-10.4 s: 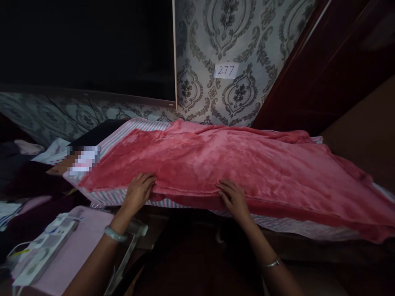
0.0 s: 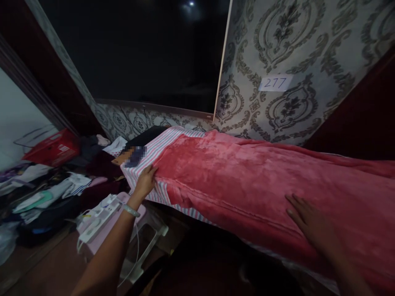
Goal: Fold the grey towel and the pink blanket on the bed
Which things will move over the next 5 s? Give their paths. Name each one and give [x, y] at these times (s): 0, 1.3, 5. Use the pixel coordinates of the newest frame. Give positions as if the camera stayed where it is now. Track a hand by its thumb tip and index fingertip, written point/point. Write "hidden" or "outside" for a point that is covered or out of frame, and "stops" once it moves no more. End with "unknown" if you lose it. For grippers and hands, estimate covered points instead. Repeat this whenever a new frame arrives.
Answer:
pink fleece blanket: [278, 187] [276, 193] [284, 193]
left hand: [151, 178]/[157, 168] [174, 172]/[176, 162] [214, 155]/[211, 149]
right hand: [289, 211]/[286, 197] [283, 205]/[281, 193] unknown

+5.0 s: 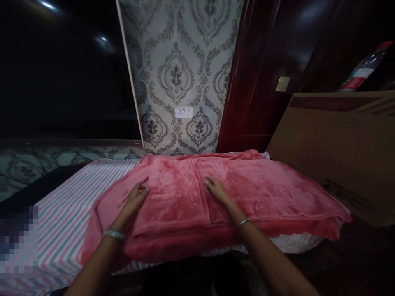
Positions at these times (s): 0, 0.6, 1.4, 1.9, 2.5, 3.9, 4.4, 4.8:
pink fleece blanket: [213, 197] [210, 201] [215, 198] [217, 200] [218, 201] [211, 196] [206, 193] [202, 191]
left hand: [150, 187]/[147, 181] [152, 194]/[146, 184] [153, 193]/[149, 185] [159, 204]/[147, 192] [156, 214]/[146, 198] [164, 165]/[161, 164] unknown

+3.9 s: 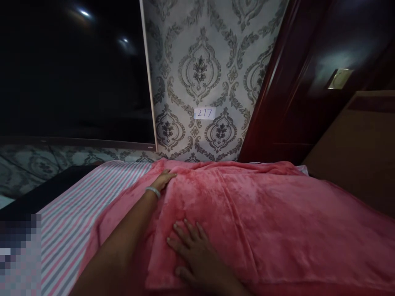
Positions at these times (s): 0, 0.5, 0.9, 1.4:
pink fleece blanket: [241, 226] [233, 220] [227, 215] [223, 212]
right hand: [175, 277]/[167, 240] [198, 217]/[193, 199] unknown

